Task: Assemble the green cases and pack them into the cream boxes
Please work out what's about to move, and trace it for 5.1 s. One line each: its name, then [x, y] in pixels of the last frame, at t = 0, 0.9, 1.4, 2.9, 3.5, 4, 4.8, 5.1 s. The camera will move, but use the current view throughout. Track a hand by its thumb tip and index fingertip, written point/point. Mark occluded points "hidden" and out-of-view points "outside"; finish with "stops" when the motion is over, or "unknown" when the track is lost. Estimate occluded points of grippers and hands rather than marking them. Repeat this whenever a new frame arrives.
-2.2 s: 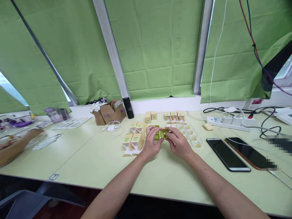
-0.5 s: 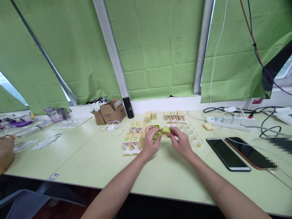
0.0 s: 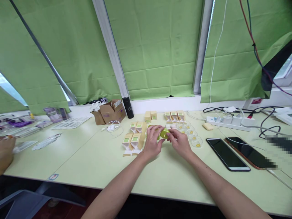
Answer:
green plastic case: [164, 134] [158, 128] [159, 130] [158, 130] [158, 131] [158, 131] [161, 133] [161, 134]
white cube insert: hidden [176, 135] [176, 136] [170, 129] [171, 131] [169, 132] [167, 132] [167, 133]
left hand: [163, 138]/[165, 128] [160, 132]/[157, 125] [161, 136]/[157, 127] [161, 137]/[155, 127] [162, 138]/[157, 127] [162, 137]/[157, 128] [163, 139]/[160, 129] [163, 139]/[162, 129]
right hand: [167, 133]/[166, 133] [178, 136]/[177, 134] [180, 139]/[177, 136] [172, 131]/[170, 129] [170, 134]/[171, 128] [168, 133]/[168, 131] [166, 134]/[167, 132] [166, 134]/[167, 133]

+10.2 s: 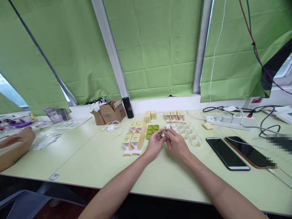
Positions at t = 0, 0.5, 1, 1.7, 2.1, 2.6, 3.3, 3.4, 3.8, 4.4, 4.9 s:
green plastic case: [162, 134] [162, 135] [163, 135] [164, 132] [165, 133] [165, 135] [160, 129] [159, 129] [158, 128] [156, 128] [156, 127]
white cube insert: [163, 134] [164, 134] [163, 133] [167, 128] hidden hidden hidden hidden hidden [159, 129] [158, 129]
clear plastic cover: [197, 143] [197, 143] [197, 143] [197, 143] [197, 143] [197, 143] hidden hidden hidden [170, 144] [170, 143]
left hand: [168, 137]/[165, 129] [168, 137]/[165, 129] [166, 135]/[163, 128] [161, 133]/[159, 127] [161, 137]/[164, 128] [164, 138]/[164, 129] [162, 132]/[160, 127] [161, 131]/[158, 127] [160, 130]/[158, 127] [157, 127]/[157, 130] [155, 127]/[157, 130]
right hand: [169, 138]/[162, 134] [169, 138]/[162, 135] [167, 139]/[164, 128] [166, 132]/[168, 126] [168, 129]/[168, 129] [168, 128]/[167, 134] [178, 135]/[181, 138] [182, 135]/[185, 139] [185, 137]/[190, 139] [170, 142]/[171, 146] [180, 146]/[170, 136]

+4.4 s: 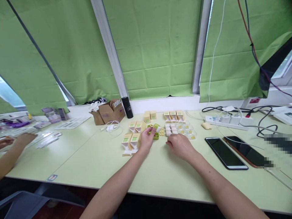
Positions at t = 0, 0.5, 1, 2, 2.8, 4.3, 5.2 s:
green plastic case: [156, 128] [155, 128] [155, 128] [155, 128] [156, 129] [161, 132] [163, 133]
clear plastic cover: [169, 144] [170, 143] [165, 142] [166, 134] [163, 135] stops
left hand: [156, 127]/[156, 130] [155, 127]/[156, 130] [155, 127]/[156, 130] [154, 127]/[157, 130] [156, 128]/[157, 131] [161, 132]/[161, 130] [162, 132]/[161, 130]
right hand: [169, 142]/[171, 146] [180, 146]/[169, 136] [167, 146]/[165, 139] [168, 133]/[170, 129] [164, 137]/[165, 132] [164, 137]/[164, 133] [163, 139]/[165, 130]

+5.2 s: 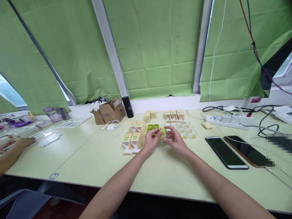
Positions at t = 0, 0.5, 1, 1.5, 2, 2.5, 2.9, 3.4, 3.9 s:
green plastic case: [163, 133] [164, 131] [165, 131] [167, 130] [166, 130] [164, 132] [162, 132] [162, 135] [166, 141]
clear plastic cover: [164, 135] [164, 133] [165, 133] [167, 131] [166, 131] [164, 134] [163, 133] [163, 135] [166, 143]
left hand: [162, 131]/[161, 130] [165, 136]/[161, 127] [166, 136]/[162, 128] [160, 133]/[159, 127] [161, 132]/[160, 127] [166, 137]/[162, 126] [167, 140]/[162, 129] [164, 141]/[163, 131] [167, 148]/[167, 138]
right hand: [163, 138]/[165, 129] [166, 133]/[168, 127] [166, 133]/[167, 128] [171, 130]/[168, 128] [171, 130]/[170, 126] [166, 136]/[170, 125] [169, 133]/[171, 125] [177, 128]/[178, 125] [177, 128]/[177, 125]

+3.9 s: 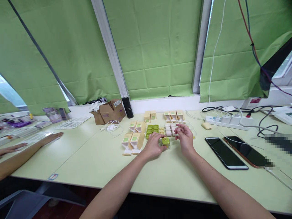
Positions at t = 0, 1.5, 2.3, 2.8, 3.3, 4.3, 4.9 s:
cream box with green label: [167, 116] [167, 116] [166, 116] [159, 110] [168, 118] [166, 133] [163, 135]
left hand: [167, 148]/[166, 139] [167, 124]/[169, 124] [168, 121]/[168, 122] [159, 117]/[163, 114] [160, 144]/[167, 139] [159, 131]/[161, 126] [153, 135]/[160, 135]
right hand: [176, 128]/[177, 126] [167, 148]/[162, 135] [170, 133]/[168, 126] [176, 126]/[175, 123] [174, 123]/[174, 121] [171, 133]/[170, 122] [173, 126]/[170, 119]

